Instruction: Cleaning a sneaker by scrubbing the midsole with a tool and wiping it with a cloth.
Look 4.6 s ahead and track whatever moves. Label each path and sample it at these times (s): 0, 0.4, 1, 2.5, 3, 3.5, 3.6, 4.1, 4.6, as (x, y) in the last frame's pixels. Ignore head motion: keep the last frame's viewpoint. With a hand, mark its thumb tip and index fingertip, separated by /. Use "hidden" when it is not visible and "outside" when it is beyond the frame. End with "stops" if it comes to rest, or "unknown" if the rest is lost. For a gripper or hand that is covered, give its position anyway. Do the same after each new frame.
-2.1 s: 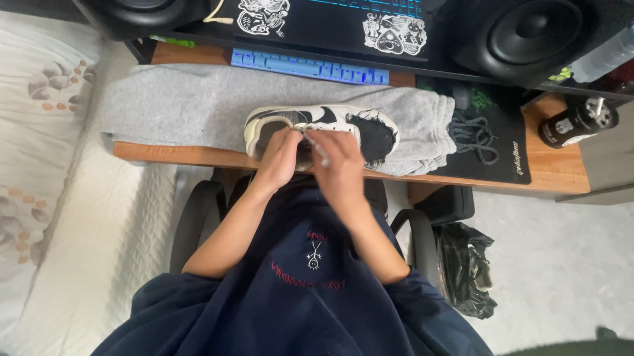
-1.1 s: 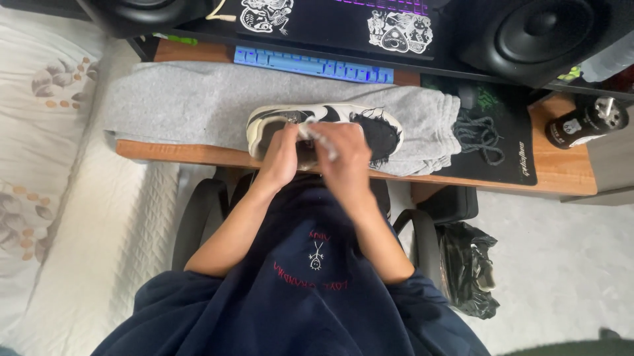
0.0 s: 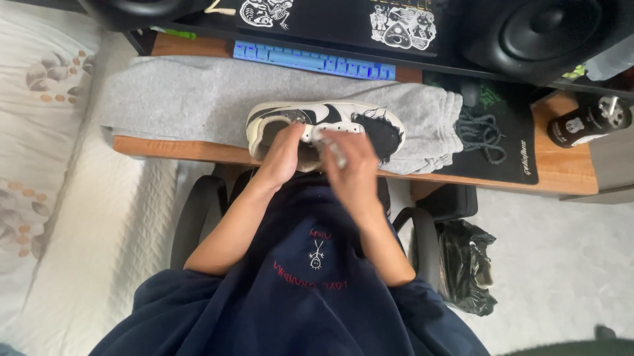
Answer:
white cleaning cloth: (332, 149) (334, 143) (351, 140) (335, 149) (320, 158) (325, 156) (345, 147) (355, 148) (323, 152)
left hand: (305, 122)/(309, 122) (301, 122)/(309, 127) (302, 124)/(311, 131) (304, 122)/(315, 125) (304, 122)/(317, 124) (311, 118)/(315, 123) (305, 120)/(305, 126) (303, 120)/(299, 129) (312, 110)/(308, 117)
right hand: (329, 146)/(323, 134) (338, 146)/(330, 134) (346, 140)/(341, 124) (336, 143)/(331, 129) (318, 150)/(309, 139) (321, 149)/(314, 146) (336, 145)/(330, 140) (349, 146)/(341, 140) (314, 144)/(306, 143)

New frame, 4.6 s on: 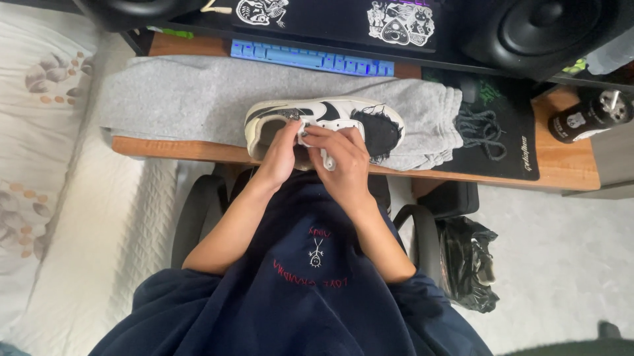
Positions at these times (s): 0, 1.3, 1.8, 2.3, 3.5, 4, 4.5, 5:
white cleaning cloth: (321, 150) (365, 147) (373, 147) (346, 157) (358, 132) (345, 126) (348, 127) (379, 128)
left hand: (309, 108)/(306, 115) (301, 112)/(316, 119) (297, 112)/(314, 118) (296, 107)/(309, 114) (297, 105)/(306, 114) (296, 100)/(310, 112) (292, 102)/(315, 111) (313, 117)/(307, 95)
right hand: (312, 143)/(303, 141) (362, 150)/(358, 142) (370, 150)/(371, 140) (345, 163)/(342, 149) (352, 130)/(344, 124) (342, 125)/(332, 120) (343, 130)/(337, 122) (380, 124)/(385, 110)

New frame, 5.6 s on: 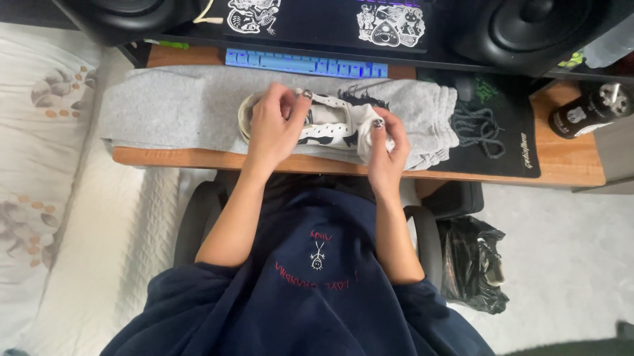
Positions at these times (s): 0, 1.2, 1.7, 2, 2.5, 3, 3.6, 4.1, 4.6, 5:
white cleaning cloth: (369, 132) (362, 120) (338, 122) (309, 134) (327, 121) (321, 121) (329, 115) (334, 112) (340, 112) (332, 114)
left hand: (308, 98)/(289, 102) (323, 99)/(310, 89) (314, 119)/(305, 128) (304, 118)/(306, 126) (302, 111)/(311, 109) (301, 107)/(308, 109) (304, 113)/(312, 112) (299, 125)/(310, 125) (302, 119)/(306, 123) (318, 119)/(310, 128)
right hand: (380, 120)/(374, 108) (365, 128)/(367, 106) (339, 131)/(332, 115) (313, 144)/(303, 138) (333, 137)/(318, 128) (326, 137)/(314, 129) (339, 134)/(330, 120) (343, 129)/(334, 115) (348, 130)/(338, 120) (343, 132)/(334, 125)

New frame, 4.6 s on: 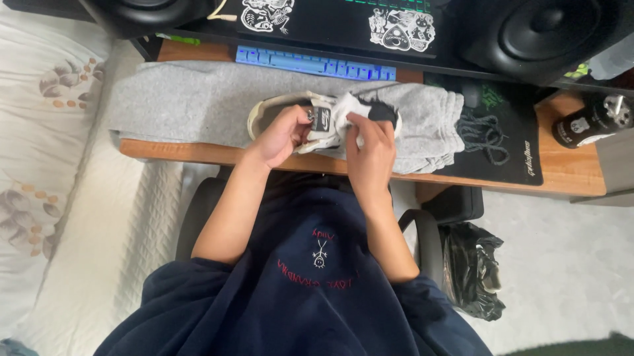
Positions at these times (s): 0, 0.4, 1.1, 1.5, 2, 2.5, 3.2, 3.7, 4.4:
black and white sneaker: (324, 123) (324, 120) (325, 118) (327, 120) (326, 120) (327, 123) (326, 121) (324, 121) (332, 112)
white cleaning cloth: (350, 113) (342, 115) (348, 105) (344, 119) (359, 117) (342, 128) (338, 122) (377, 135) (430, 143)
left hand: (312, 119)/(316, 122) (329, 119)/(320, 128) (314, 119)/(315, 132) (317, 114)/(316, 124) (316, 123)/(314, 119) (312, 123)/(321, 126) (316, 125)/(327, 131) (316, 113)/(313, 125) (309, 109)/(324, 96)
right hand: (357, 131)/(348, 121) (352, 133)/(343, 126) (351, 137)/(334, 113) (345, 145)/(331, 122) (351, 149)/(344, 124) (348, 156)/(336, 133) (337, 153)/(321, 130) (381, 141)/(378, 139) (448, 138)/(459, 130)

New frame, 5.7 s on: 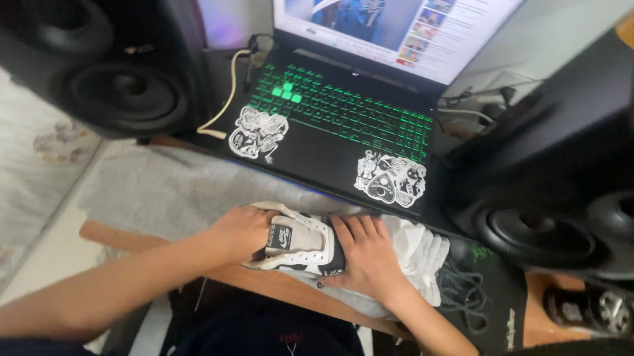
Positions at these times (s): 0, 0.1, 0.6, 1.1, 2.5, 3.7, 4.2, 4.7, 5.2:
black and white sneaker: (302, 243) (302, 241) (300, 245) (300, 246) (298, 243) (296, 234) (296, 220) (298, 219) (292, 233)
left hand: (258, 244)/(280, 222) (263, 249)/(278, 223) (261, 250)/(257, 258) (277, 251)/(272, 254) (267, 250)/(261, 248) (245, 241)/(273, 223) (252, 233)/(280, 197) (263, 236)/(280, 199) (276, 267)/(284, 233)

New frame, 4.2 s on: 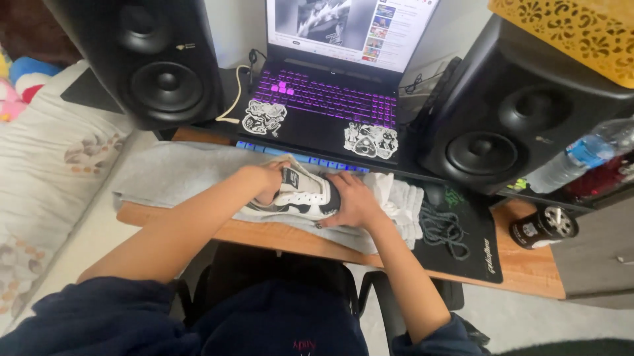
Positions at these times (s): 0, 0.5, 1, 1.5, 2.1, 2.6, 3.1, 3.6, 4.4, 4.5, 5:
black and white sneaker: (297, 192) (299, 191) (296, 196) (253, 176) (196, 176) (203, 184) stops
white cleaning cloth: (389, 197) (389, 197) (389, 197) (389, 197) (389, 197) (389, 197) (389, 197) (348, 203) (318, 212) stops
cream insole: hidden hidden hidden (230, 158) (139, 156) (194, 145) (251, 161) stops
dark gray-green shoelace: (444, 230) (444, 230) (444, 230) (444, 230) (444, 230) (444, 230) (444, 230) (444, 230) (444, 230) (445, 230) (478, 236)
left hand: (263, 200)/(282, 172) (272, 202)/(282, 176) (289, 205)/(291, 184) (231, 175)/(233, 149) (141, 130)/(106, 123) (168, 116)/(142, 107) (260, 142)/(252, 139) (305, 200)/(312, 186) (320, 213)/(318, 198) (317, 211)/(315, 196) (312, 209)/(317, 197)
right hand: (321, 228)/(327, 176) (322, 233)/(327, 179) (321, 234)/(328, 180) (278, 212)/(286, 154) (231, 209)/(237, 156) (248, 201)/(259, 163) (362, 211)/(375, 187) (355, 210)/(358, 194) (470, 246)/(474, 235) (461, 239)/(468, 230) (492, 229)/(497, 227)

